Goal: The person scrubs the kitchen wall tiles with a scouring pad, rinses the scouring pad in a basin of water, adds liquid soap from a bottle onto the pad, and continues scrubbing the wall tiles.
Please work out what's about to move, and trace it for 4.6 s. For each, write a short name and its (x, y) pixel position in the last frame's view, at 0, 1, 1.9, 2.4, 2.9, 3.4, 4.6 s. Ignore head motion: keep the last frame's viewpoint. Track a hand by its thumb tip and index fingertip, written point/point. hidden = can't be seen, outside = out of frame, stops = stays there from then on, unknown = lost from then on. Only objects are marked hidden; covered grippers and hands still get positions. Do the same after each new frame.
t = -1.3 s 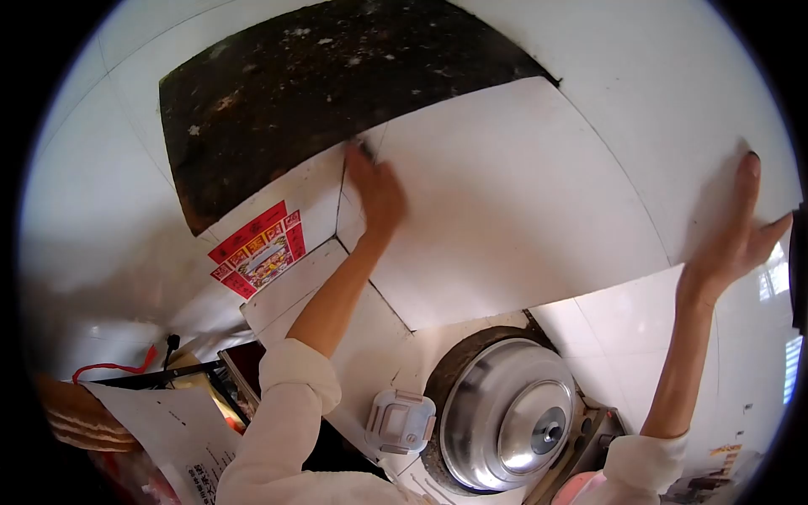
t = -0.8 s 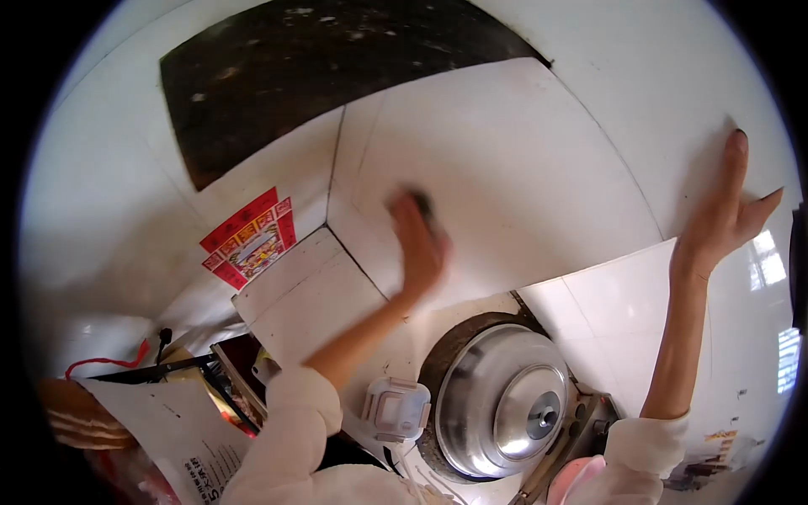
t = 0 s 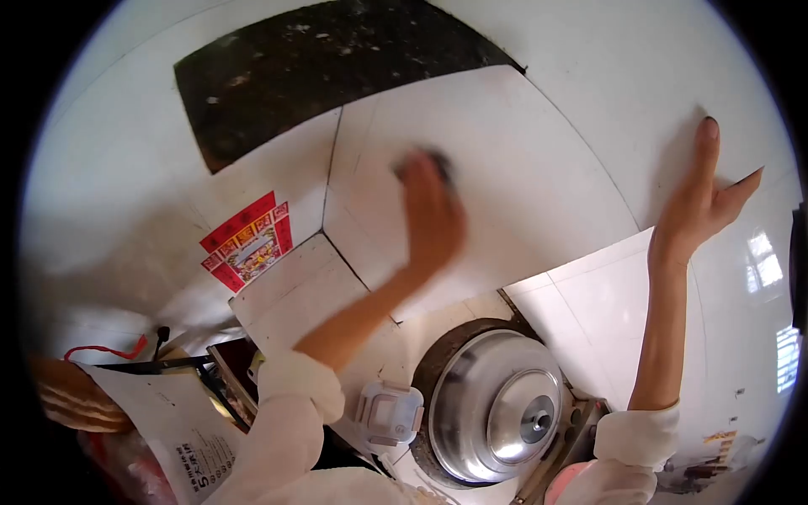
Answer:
dark scouring pad: (429, 167) (463, 130) (369, 254) (407, 266) (382, 240) (426, 290) (342, 193)
left hand: (447, 205)/(429, 167) (473, 175)/(466, 135) (384, 248)/(363, 241) (415, 267)/(385, 243) (407, 243)/(377, 223) (458, 306)/(420, 279) (362, 202)/(342, 195)
right hand: (698, 121)/(752, 151) (672, 129)/(734, 152) (608, 168)/(669, 173) (606, 167)/(661, 172) (607, 167)/(668, 174) (609, 171)/(671, 179) (619, 175)/(660, 176)

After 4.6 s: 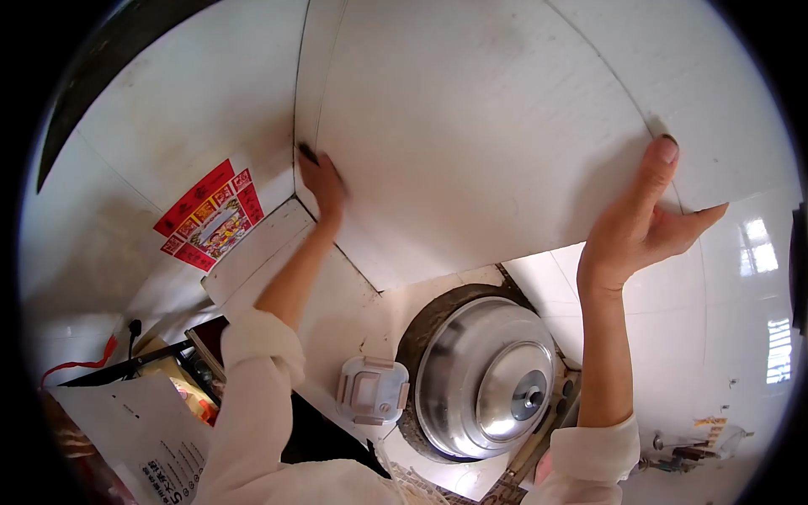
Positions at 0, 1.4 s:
dark scouring pad: (308, 154) (448, 177)
left hand: (330, 162)/(308, 156) (447, 215)/(440, 170)
right hand: (665, 135)/(707, 146) (640, 138)/(710, 168)

